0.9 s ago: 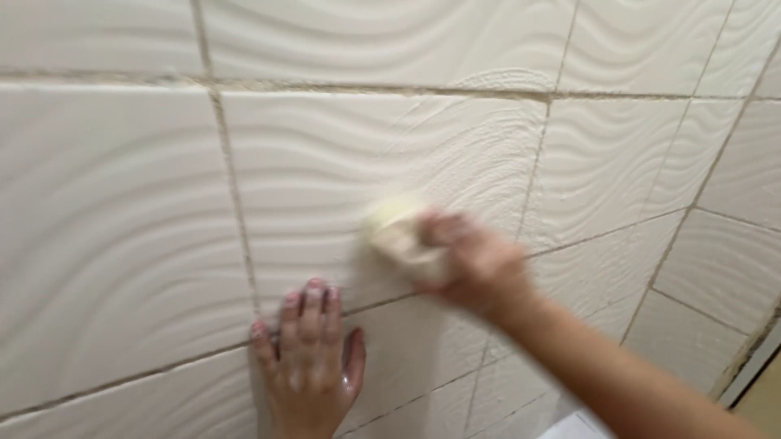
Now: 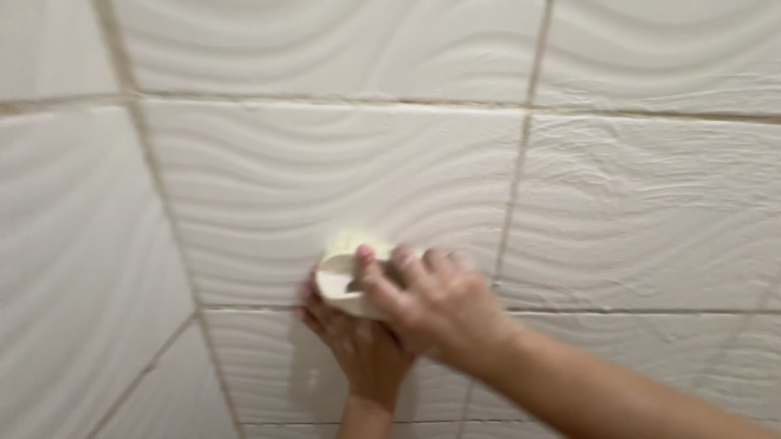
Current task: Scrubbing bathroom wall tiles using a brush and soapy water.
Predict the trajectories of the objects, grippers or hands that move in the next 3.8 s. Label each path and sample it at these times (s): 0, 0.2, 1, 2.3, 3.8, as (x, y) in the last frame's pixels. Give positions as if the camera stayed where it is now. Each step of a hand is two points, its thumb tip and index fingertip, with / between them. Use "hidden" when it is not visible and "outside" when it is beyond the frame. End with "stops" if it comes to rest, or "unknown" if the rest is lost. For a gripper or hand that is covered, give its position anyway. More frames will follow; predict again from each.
cream scrub brush: (360, 280) (413, 46) outside (335, 138) (516, 206)
left hand: (419, 302)/(354, 266) (376, 305)/(277, 299) (193, 379)/(93, 437) (289, 410)/(177, 366) (426, 332)/(361, 295)
right hand: (382, 277)/(367, 226) (379, 129)/(398, 67) (4, 202)/outside (349, 185)/(356, 146) (473, 242)/(514, 210)

